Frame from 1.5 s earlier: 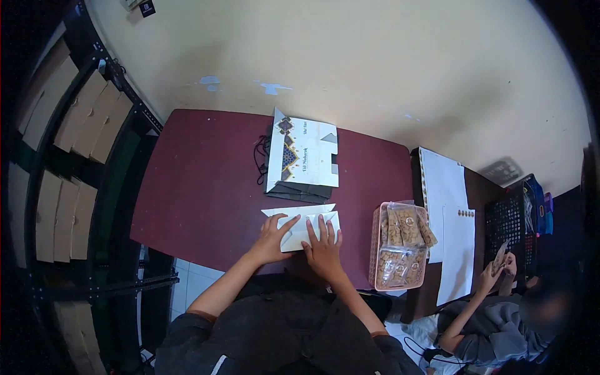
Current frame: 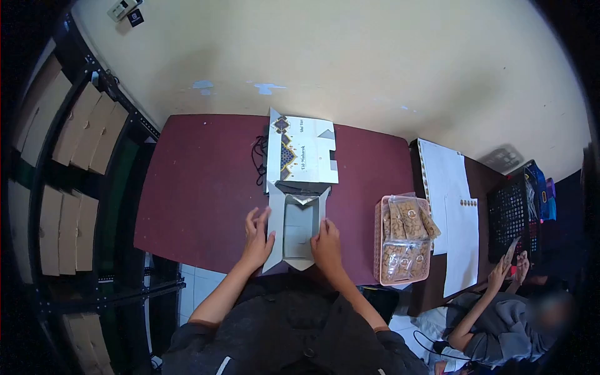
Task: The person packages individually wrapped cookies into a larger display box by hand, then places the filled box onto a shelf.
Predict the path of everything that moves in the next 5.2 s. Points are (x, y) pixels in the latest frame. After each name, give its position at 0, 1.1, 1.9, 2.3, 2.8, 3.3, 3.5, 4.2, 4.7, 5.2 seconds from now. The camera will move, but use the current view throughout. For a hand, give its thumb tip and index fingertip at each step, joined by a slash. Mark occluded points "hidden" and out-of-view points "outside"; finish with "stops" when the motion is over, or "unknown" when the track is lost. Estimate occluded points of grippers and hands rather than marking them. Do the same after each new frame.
clear bag of cookies: (395, 262) (395, 262) (395, 262) (395, 262) (395, 262) (395, 262) (400, 259) (401, 245) (332, 222) (327, 222)
left hand: (271, 230)/(262, 208) (276, 217)/(273, 190) (271, 230)/(266, 238) (276, 236)/(262, 240) (276, 247)/(279, 239) (369, 271)/(380, 252) (391, 257)/(389, 239) (402, 246)/(405, 214) (325, 227)/(318, 209) (319, 217)/(316, 212)
right hand: (316, 236)/(324, 218) (325, 218)/(329, 220) (327, 227)/(330, 237) (327, 230)/(338, 211) (326, 248)/(330, 245) (397, 259)/(415, 255) (390, 264)/(409, 258) (395, 253)/(404, 244) (338, 228)/(336, 217) (337, 223)/(331, 215)

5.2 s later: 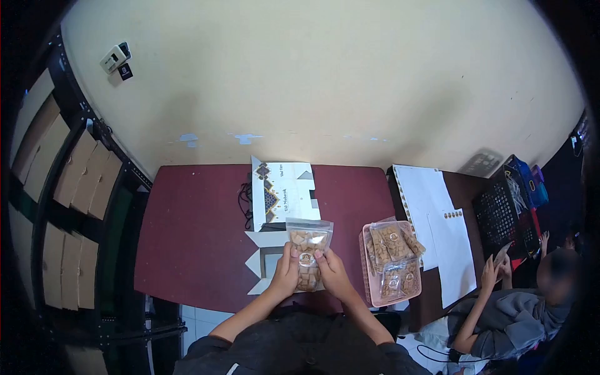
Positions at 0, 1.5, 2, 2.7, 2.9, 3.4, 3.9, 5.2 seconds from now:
white cardboard gift box: (269, 261) (269, 261) (269, 261) (269, 261) (269, 261) (269, 261) (269, 261) (285, 260)
clear bag of cookies: (307, 254) (296, 271) (303, 274) (296, 268) (297, 267) (279, 263) (271, 264) (263, 262)
left hand: (298, 251)/(297, 247) (296, 259)/(294, 258) (283, 252)/(288, 245) (287, 262)/(298, 257) (289, 265)/(297, 258) (277, 270)/(273, 270) (270, 277)/(265, 272) (265, 275)/(248, 249)
right hand: (316, 254)/(311, 248) (307, 262)/(303, 261) (319, 265)/(308, 256) (311, 258)/(303, 255) (315, 249)/(303, 248) (284, 257)/(293, 245) (270, 262)/(278, 266) (263, 266)/(271, 262)

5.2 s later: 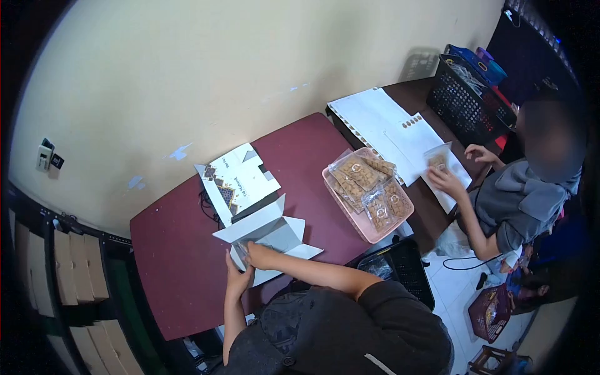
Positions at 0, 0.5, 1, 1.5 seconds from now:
clear bag of cookies: (244, 253) (259, 251) stops
clear bag of cookies: (438, 160) (438, 160) (370, 208) (342, 205)
left hand: (252, 264)/(226, 248) (335, 237)/(339, 223) (367, 214)/(364, 216) (345, 210)/(339, 194)
right hand: (246, 257)/(252, 250) (355, 224)/(352, 222) (372, 222)/(382, 212) (346, 212)/(351, 203)

